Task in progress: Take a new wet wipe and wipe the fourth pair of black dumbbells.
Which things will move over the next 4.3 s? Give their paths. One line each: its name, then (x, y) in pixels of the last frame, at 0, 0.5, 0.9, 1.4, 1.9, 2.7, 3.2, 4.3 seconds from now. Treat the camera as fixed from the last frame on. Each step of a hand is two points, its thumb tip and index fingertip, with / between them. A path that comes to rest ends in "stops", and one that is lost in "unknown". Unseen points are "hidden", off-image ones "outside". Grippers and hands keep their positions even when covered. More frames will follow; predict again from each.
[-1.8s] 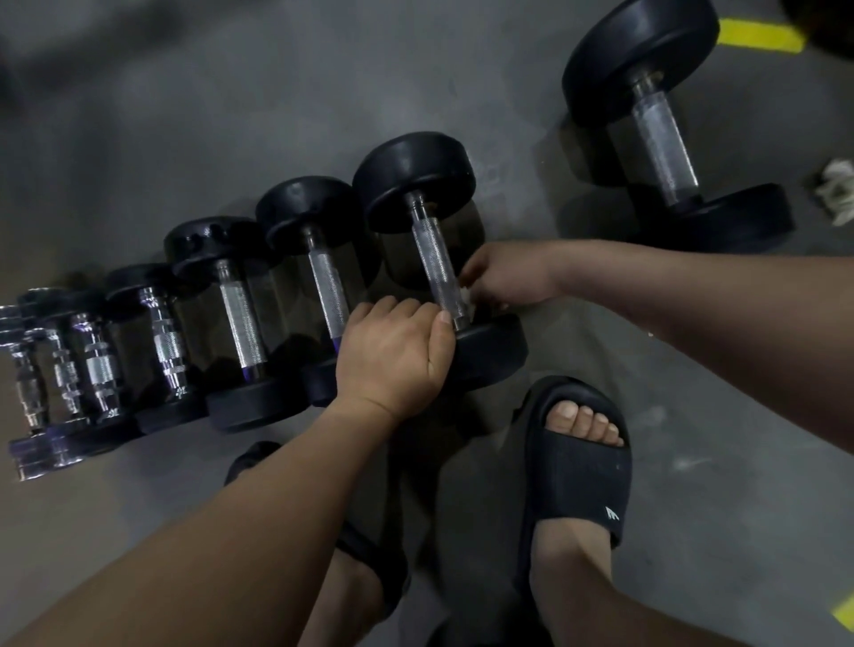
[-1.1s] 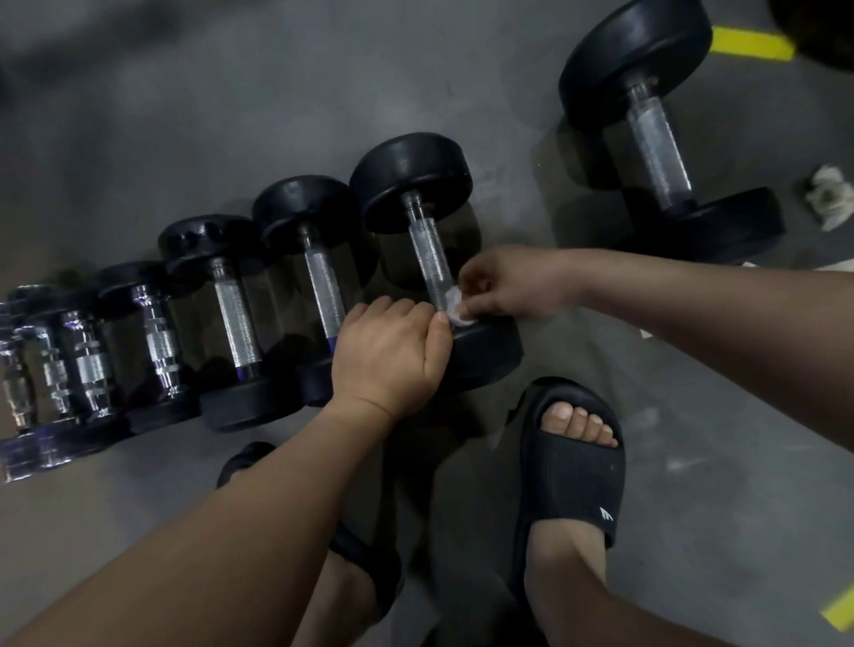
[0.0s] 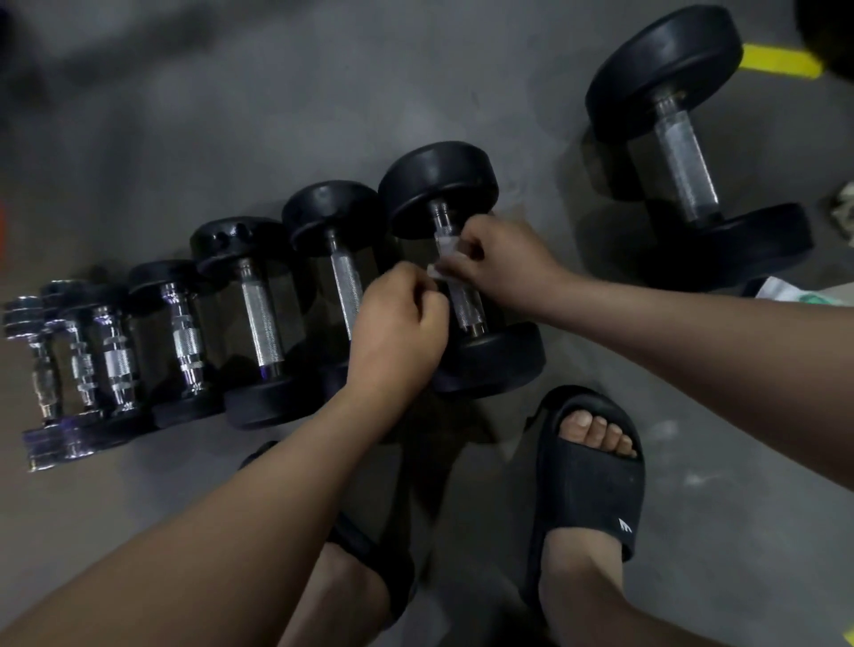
small white wet wipe: (444, 261) (462, 264) (458, 265) (460, 266) (448, 248) (463, 242) (452, 247) (475, 261)
left hand: (428, 291)/(432, 295) (462, 249)/(454, 259) (470, 258)/(457, 263) (466, 251)/(460, 266) (465, 241)/(464, 254) (457, 259)/(458, 252) (442, 310)/(424, 330) (437, 314)/(417, 340)
right hand: (436, 261)/(469, 258) (471, 270)/(480, 258) (472, 286)/(479, 272) (474, 294)/(480, 279) (473, 291)/(478, 278) (463, 252)/(476, 250) (461, 255)/(466, 246) (464, 259)/(478, 280)

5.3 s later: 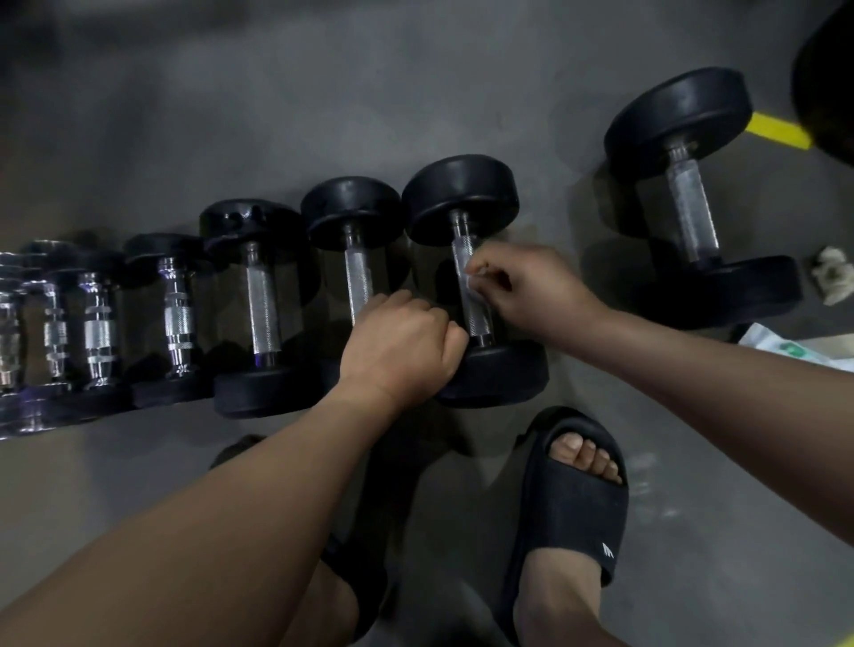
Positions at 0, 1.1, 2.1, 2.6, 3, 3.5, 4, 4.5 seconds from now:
small white wet wipe: (474, 279) (451, 251) (474, 323) (524, 246) (542, 294) (564, 241) stops
black dumbbell with chrome handle: (471, 279) (471, 279) (471, 279) (533, 271) (551, 263) (575, 262) stops
left hand: (448, 321)/(423, 345) (448, 318)/(420, 346) (458, 320)/(428, 339) (533, 309)/(520, 333) (539, 315)/(530, 335) (610, 360)/(567, 332) (591, 358)/(563, 334) (586, 356)/(563, 339)
right hand: (474, 285)/(477, 280) (471, 281)/(448, 261) (501, 328)/(471, 321) (540, 252)/(522, 245) (565, 305)/(543, 301) (578, 245)/(556, 242) (580, 251)/(560, 252) (585, 241)/(570, 241)

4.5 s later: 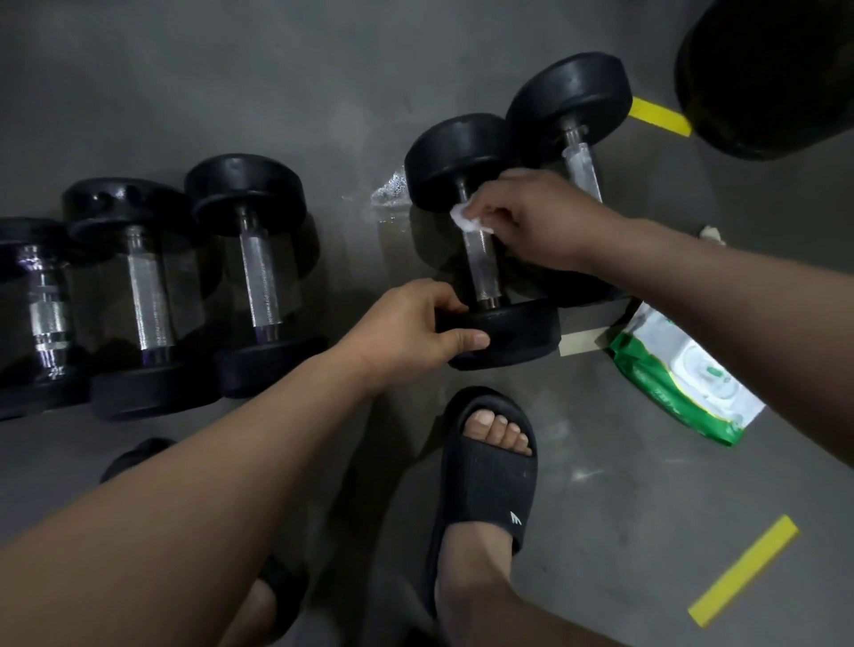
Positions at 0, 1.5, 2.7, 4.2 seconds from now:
small white wet wipe: (466, 217) (476, 289) (472, 215) (383, 233)
black dumbbell with chrome handle: (478, 244) (477, 240) (482, 244) (389, 259)
left hand: (484, 335)/(464, 320) (424, 271)/(432, 265) (476, 226)/(462, 236) (392, 218)/(379, 246)
right hand: (481, 221)/(469, 222) (496, 286)/(475, 283) (494, 275)/(511, 282) (428, 348)/(400, 317)

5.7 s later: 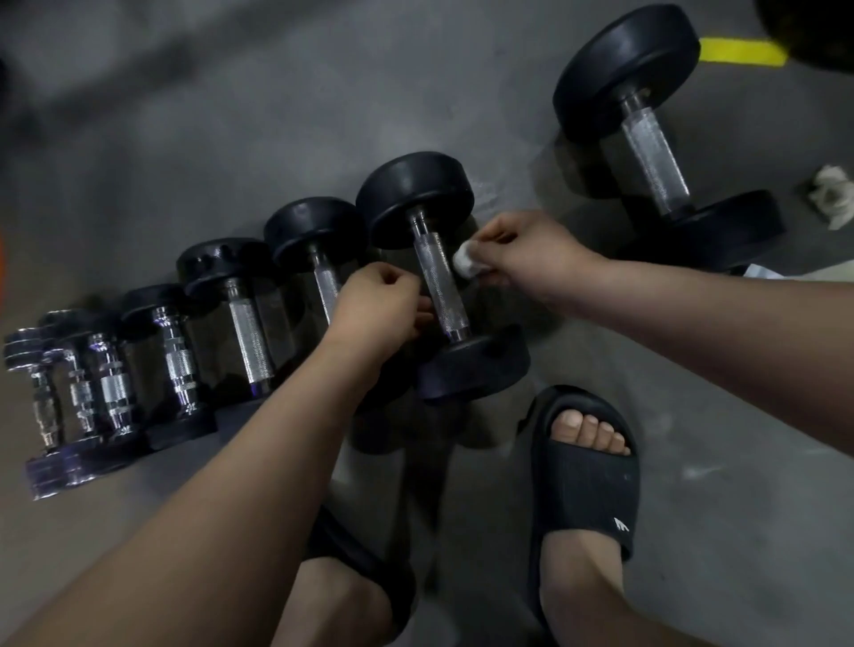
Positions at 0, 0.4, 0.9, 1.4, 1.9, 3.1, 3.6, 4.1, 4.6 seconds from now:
small white wet wipe: (467, 260) (463, 291) (446, 259) (451, 221) (447, 261) (442, 270) (394, 205) (413, 174) (440, 261)
black dumbbell with chrome handle: (439, 276) (439, 276) (437, 274) (454, 252) (438, 278) stops
left hand: (410, 281)/(423, 286) (396, 256)/(393, 248) (497, 394)/(462, 348) (457, 386)/(425, 338) (464, 424)/(439, 352) (461, 404)/(429, 356) (437, 364)/(404, 356) stops
right hand: (468, 251)/(471, 254) (465, 289)/(462, 293) (428, 246)/(416, 262) (438, 233)/(438, 246) (434, 247)/(439, 267) (445, 267)/(446, 266) (402, 208)/(399, 203) (412, 164)/(421, 172) (430, 258)/(445, 240)

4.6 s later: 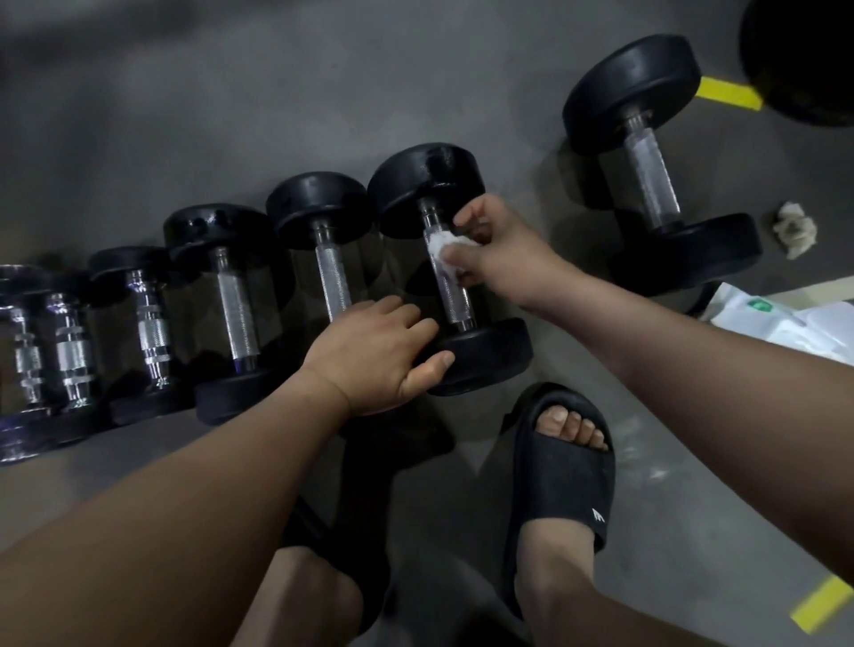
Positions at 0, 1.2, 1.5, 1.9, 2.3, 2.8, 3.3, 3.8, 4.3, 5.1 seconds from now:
small white wet wipe: (450, 249) (443, 244) (454, 259) (468, 279) (470, 289) (464, 280) (456, 312) (421, 277) (416, 251) (518, 236)
black dumbbell with chrome handle: (447, 267) (447, 267) (447, 267) (447, 267) (447, 267) (447, 267) (447, 267) (447, 267) (447, 267) (481, 256)
left hand: (447, 350)/(411, 341) (445, 351)/(408, 342) (446, 351)/(407, 343) (441, 350)/(404, 343) (443, 350)/(404, 344) (444, 351)/(405, 343) (444, 352)/(406, 342) (445, 353)/(405, 342) (445, 350)/(402, 342) (526, 332)/(479, 326)
right hand: (441, 246)/(457, 230) (441, 240)/(430, 242) (465, 297)/(445, 304) (485, 288)/(469, 288) (467, 286)/(467, 285) (471, 290)/(464, 275) (447, 314)/(461, 305) (438, 281)/(429, 276) (428, 255)/(427, 249) (534, 226)/(520, 226)

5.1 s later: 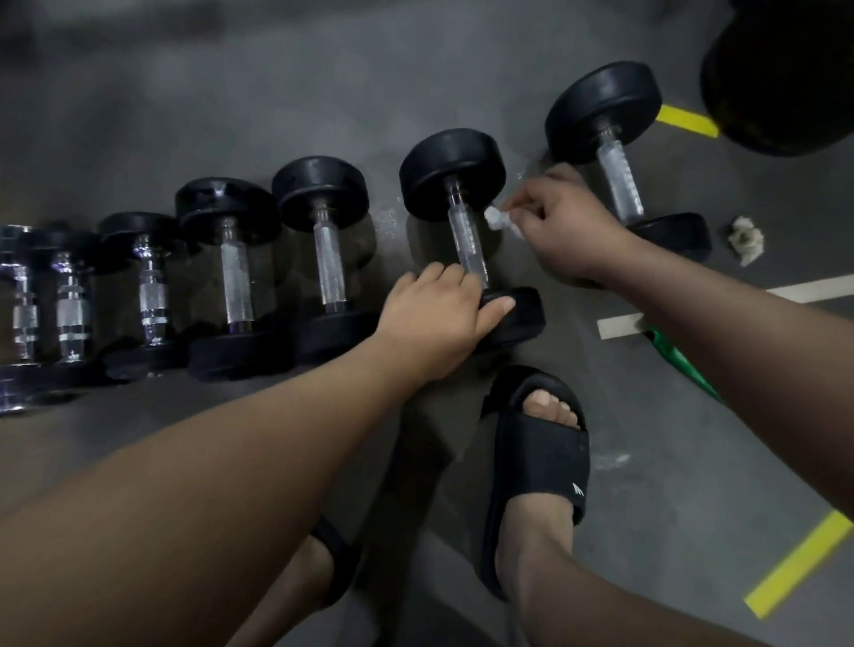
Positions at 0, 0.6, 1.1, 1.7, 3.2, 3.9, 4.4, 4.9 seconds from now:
small white wet wipe: (500, 220) (521, 249) (522, 261) (510, 233) (496, 229) (510, 228) (474, 282) (462, 276)
black dumbbell with chrome handle: (467, 240) (527, 222) (517, 224) (506, 230) (506, 229) (499, 232) (447, 242) (435, 245)
left hand: (502, 301)/(462, 299) (552, 310)/(534, 285) (525, 313)/(513, 283) (498, 320)/(492, 289) (498, 244)/(502, 248) (507, 227)/(507, 235) (480, 273)/(475, 283) (454, 269)/(454, 272)
right hand: (515, 211)/(502, 211) (531, 256)/(534, 269) (550, 262)/(529, 270) (530, 235)/(516, 232) (520, 257)/(527, 249) (541, 273)/(514, 261) (516, 286)/(497, 296) (498, 280)/(488, 286)

